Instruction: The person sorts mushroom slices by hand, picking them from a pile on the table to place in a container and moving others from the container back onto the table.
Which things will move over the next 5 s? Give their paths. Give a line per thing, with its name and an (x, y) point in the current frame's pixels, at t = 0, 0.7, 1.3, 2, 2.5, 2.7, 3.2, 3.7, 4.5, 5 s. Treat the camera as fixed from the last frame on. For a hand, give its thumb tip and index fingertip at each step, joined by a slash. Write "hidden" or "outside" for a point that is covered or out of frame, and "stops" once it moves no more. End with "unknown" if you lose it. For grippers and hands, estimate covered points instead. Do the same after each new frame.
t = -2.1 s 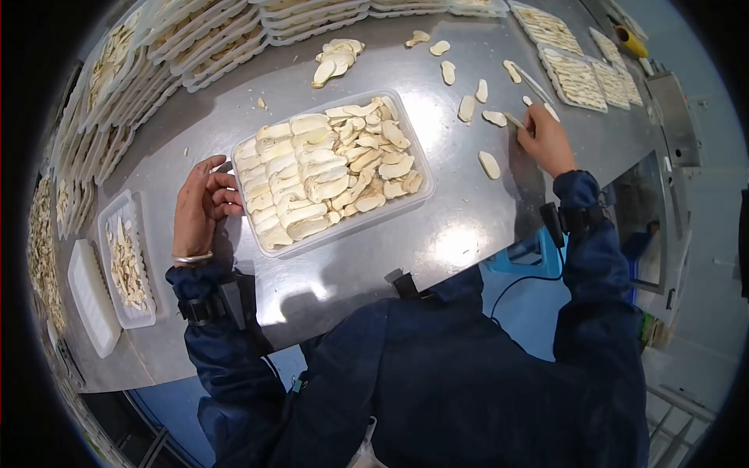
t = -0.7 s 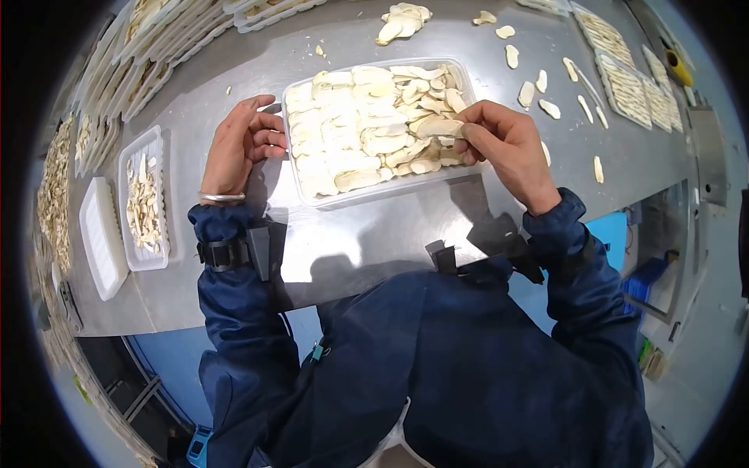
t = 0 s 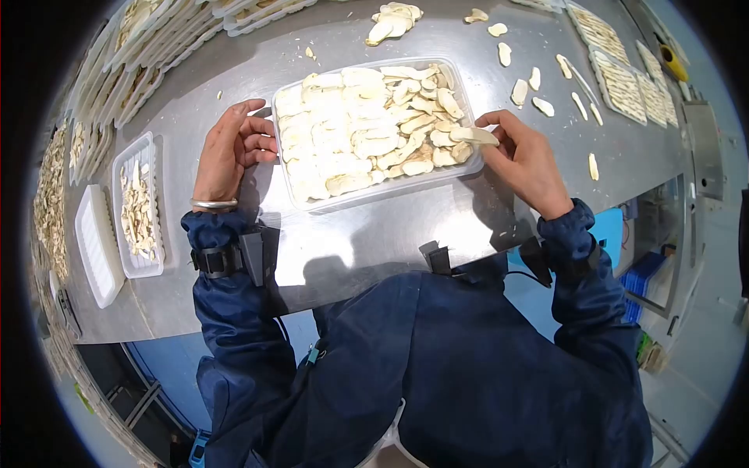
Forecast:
long pale mushroom slice: (474, 136) (471, 133) (467, 132) (383, 131) (380, 140) stops
elongated cream mushroom slice: (564, 67) (564, 67) (564, 67) (564, 67) (564, 67) (564, 67) (566, 64) (564, 68) (553, 87) (470, 100)
right hand: (489, 146)/(485, 129) (486, 146)/(494, 137) (483, 146)/(491, 137) (404, 164)/(404, 148) (448, 135)/(443, 112) (592, 98)/(594, 90) (569, 76)/(577, 80) (570, 78)/(571, 79) (557, 97)/(565, 97) (486, 114)/(498, 100)

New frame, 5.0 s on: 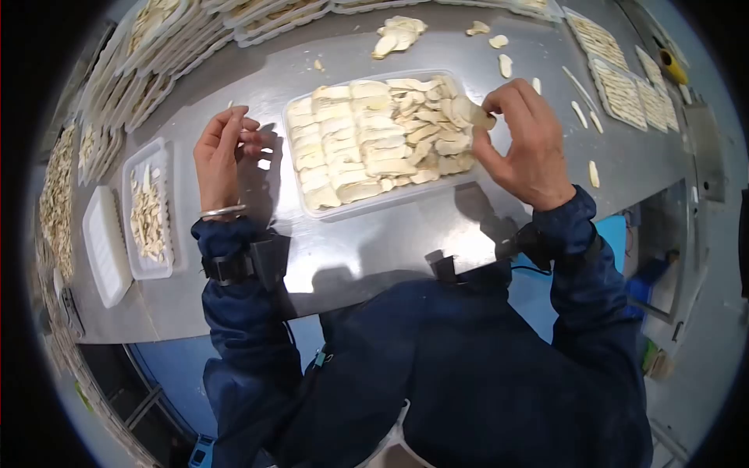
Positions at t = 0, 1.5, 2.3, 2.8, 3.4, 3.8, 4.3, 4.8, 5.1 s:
elongated cream mushroom slice: (472, 112) (303, 115) (328, 123) (328, 131) (419, 174) (392, 180) (389, 184) (379, 185) (379, 185)
left hand: (240, 115)/(249, 112) (276, 132)/(280, 131) (286, 125)/(303, 115) (296, 129)/(309, 142) (240, 115)/(258, 114) stops
right hand: (487, 125)/(498, 112) (322, 126)/(318, 107) (352, 116)/(342, 137) (345, 144)/(345, 114) (440, 183)/(440, 164) (414, 188)/(415, 172) (429, 176)/(426, 154) (396, 184)/(388, 174) (399, 183)/(391, 175)

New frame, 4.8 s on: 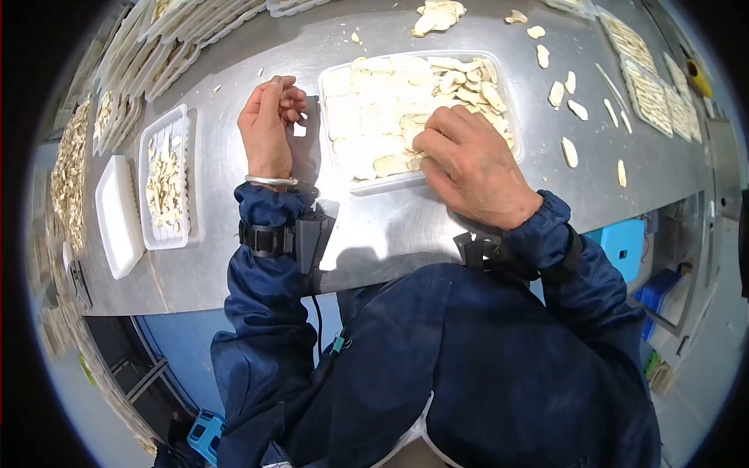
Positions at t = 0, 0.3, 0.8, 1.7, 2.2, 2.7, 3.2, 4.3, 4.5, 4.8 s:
elongated cream mushroom slice: (418, 160) (417, 161) (526, 136) (525, 108) stops
broad oblong mushroom slice: (556, 95) (556, 95) (556, 95) (556, 95) (556, 95) (551, 91) (514, 125) (422, 158) stops
right hand: (436, 160)/(430, 148) (439, 159)/(432, 150) (527, 129)/(531, 119) (571, 165)/(583, 168) (577, 172)/(573, 154) (564, 96)/(562, 87) (522, 139)/(527, 120) (445, 153)/(447, 146) (443, 148)/(446, 142) (442, 149)/(441, 144)

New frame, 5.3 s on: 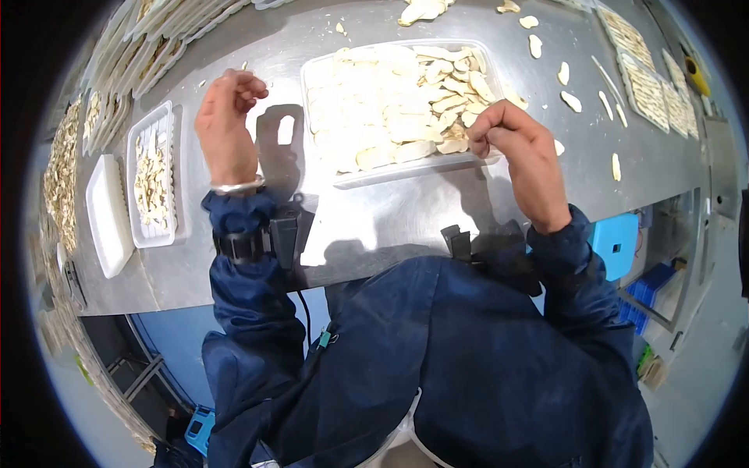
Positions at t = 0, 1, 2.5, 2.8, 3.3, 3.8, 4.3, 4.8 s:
left hand: (227, 75)/(250, 76) (353, 119)/(350, 182) (359, 111)/(354, 177) (366, 93)/(362, 158) (372, 87)/(368, 150) (355, 97)/(352, 164) (363, 115)/(360, 179) (363, 115)/(360, 180)
right hand: (489, 135)/(478, 135) (480, 129)/(470, 150) (489, 117)/(481, 141) (483, 125)/(479, 142) (479, 117)/(471, 139) (483, 120)/(475, 141) (471, 118)/(467, 147) (466, 120)/(462, 146)

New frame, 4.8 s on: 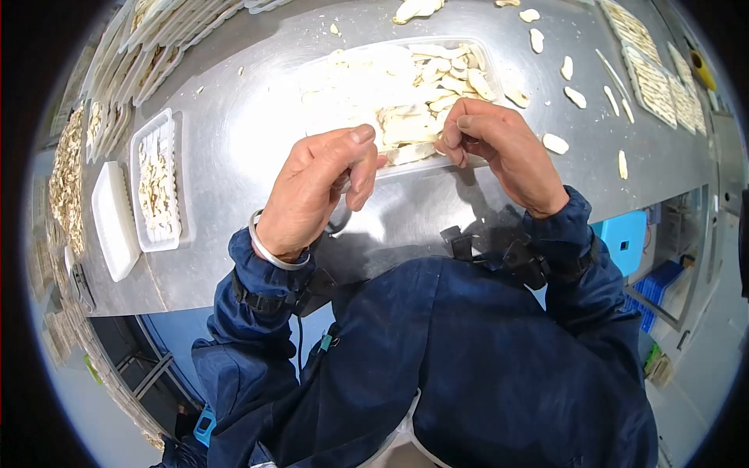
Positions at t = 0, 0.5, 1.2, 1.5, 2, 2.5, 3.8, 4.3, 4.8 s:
oval white mushroom slice: (555, 144) (555, 144) (555, 144) (562, 143) (449, 46) (420, 46) stops
curved oblong mushroom slice: (537, 40) (537, 40) (537, 40) (537, 40) (537, 40) (537, 40) (537, 37) (496, 35) (425, 58)
left hand: (351, 123)/(351, 188) (349, 115)/(348, 179) (225, 84)/(242, 102) (223, 81)/(238, 93) (226, 80)/(245, 88) (228, 80)/(247, 90) (232, 75)/(243, 104) stops
right hand: (461, 122)/(458, 149) (463, 126)/(458, 148) (578, 158)/(575, 140) (566, 153)/(570, 143) (469, 56)/(470, 39) (443, 51)/(442, 38) (541, 45)/(551, 43) (508, 49)/(515, 36) (448, 59)/(445, 48)

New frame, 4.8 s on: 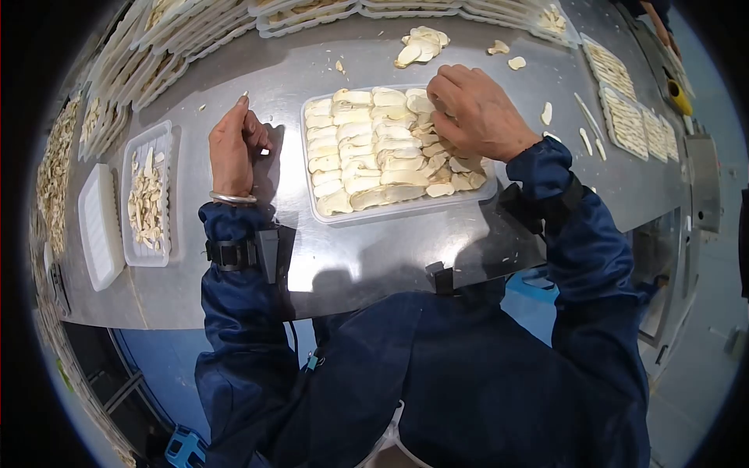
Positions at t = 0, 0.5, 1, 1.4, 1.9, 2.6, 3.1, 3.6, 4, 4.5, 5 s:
short rounded mushroom slice: (516, 62) (516, 62) (515, 63) (516, 73) (430, 115) stops
irregular knobbed mushroom slice: (499, 48) (499, 48) (499, 48) (499, 48) (499, 48) (499, 47) (499, 46) (494, 62) (495, 83) (497, 88) (431, 125)
right hand: (444, 108)/(442, 98) (467, 91)/(465, 75) (530, 69)/(520, 52) (523, 82)/(532, 78) (450, 124)/(452, 110) (486, 85)/(487, 68) (510, 67)/(497, 55) (495, 65)/(500, 55) (505, 87)/(510, 75) (508, 97)/(513, 89) (453, 134)/(458, 123)

